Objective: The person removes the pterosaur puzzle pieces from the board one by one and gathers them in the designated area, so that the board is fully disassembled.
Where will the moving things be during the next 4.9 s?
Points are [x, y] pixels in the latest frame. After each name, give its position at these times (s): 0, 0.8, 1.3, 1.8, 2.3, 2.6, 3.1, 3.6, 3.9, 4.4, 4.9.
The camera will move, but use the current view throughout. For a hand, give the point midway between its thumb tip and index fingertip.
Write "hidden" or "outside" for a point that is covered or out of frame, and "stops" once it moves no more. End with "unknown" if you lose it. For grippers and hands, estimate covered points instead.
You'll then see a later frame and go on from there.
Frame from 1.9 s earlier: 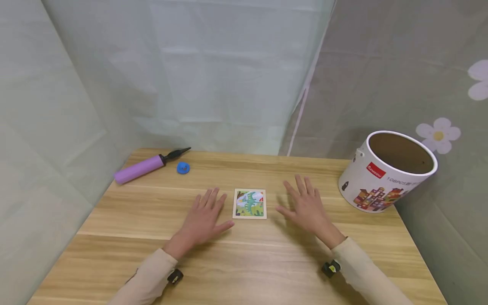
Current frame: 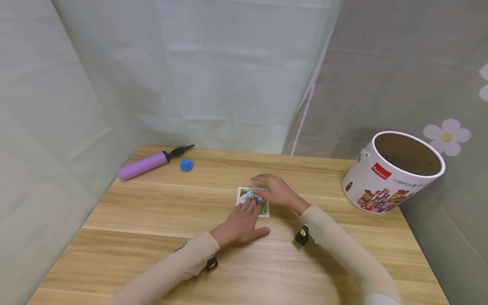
white and dark green corner puzzle piece: [244, 192] [244, 192] [245, 192] [244, 193] [245, 193] [245, 192] [245, 194] [245, 193] [245, 192] [253, 186] [270, 188]
right hand: [243, 185] [235, 192] [235, 193] [235, 191] [235, 194] [235, 194] [235, 194] [235, 194] [235, 192] [245, 183] [264, 183]

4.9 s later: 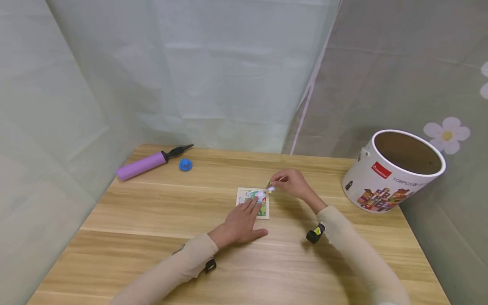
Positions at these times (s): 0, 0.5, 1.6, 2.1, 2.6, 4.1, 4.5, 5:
white and dark green corner puzzle piece: [270, 188] [278, 191] stops
right hand: [263, 182] [271, 185] [272, 190] [266, 186] [251, 187] [239, 195] [241, 189] [243, 190]

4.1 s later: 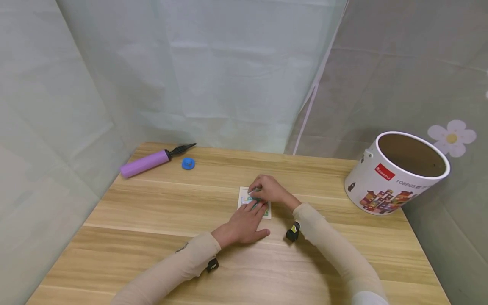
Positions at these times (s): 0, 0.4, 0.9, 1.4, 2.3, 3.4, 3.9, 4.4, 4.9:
teal and white puzzle piece: [254, 194] [253, 192] [255, 192] [260, 188] [286, 190] [296, 195] stops
right hand: [241, 194] [244, 189] [245, 190] [252, 184] [278, 186] [288, 191] [288, 189] [274, 187] [258, 190]

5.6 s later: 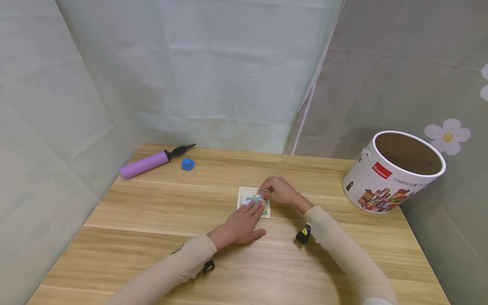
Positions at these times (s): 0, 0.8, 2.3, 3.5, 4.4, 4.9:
white and red corner puzzle piece: [264, 194] [263, 194] [298, 193] [310, 197] stops
right hand: [251, 195] [252, 194] [291, 189] [302, 193] [281, 184] [259, 187]

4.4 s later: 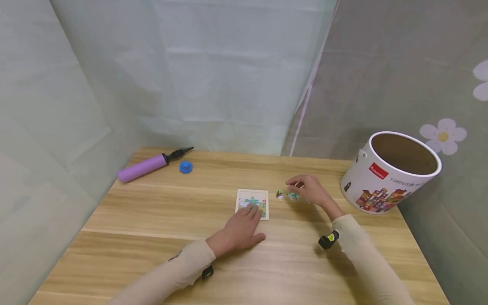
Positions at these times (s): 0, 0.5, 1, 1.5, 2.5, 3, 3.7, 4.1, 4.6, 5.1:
pale blue edge puzzle piece: [243, 204] [243, 204] [243, 204] [243, 204] [244, 204] [243, 204] [244, 203] [252, 198] [269, 198] [280, 204]
right hand: [279, 186] [257, 188] [241, 195] [235, 200] [233, 201] [233, 200] [233, 198] [241, 194] [260, 194] [271, 200]

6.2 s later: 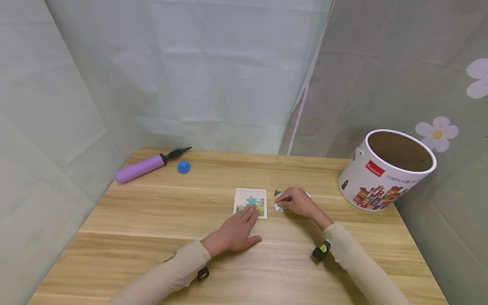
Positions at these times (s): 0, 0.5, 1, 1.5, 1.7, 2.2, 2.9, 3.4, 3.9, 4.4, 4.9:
right hand: [269, 204] [266, 199] [252, 197] [243, 198] stops

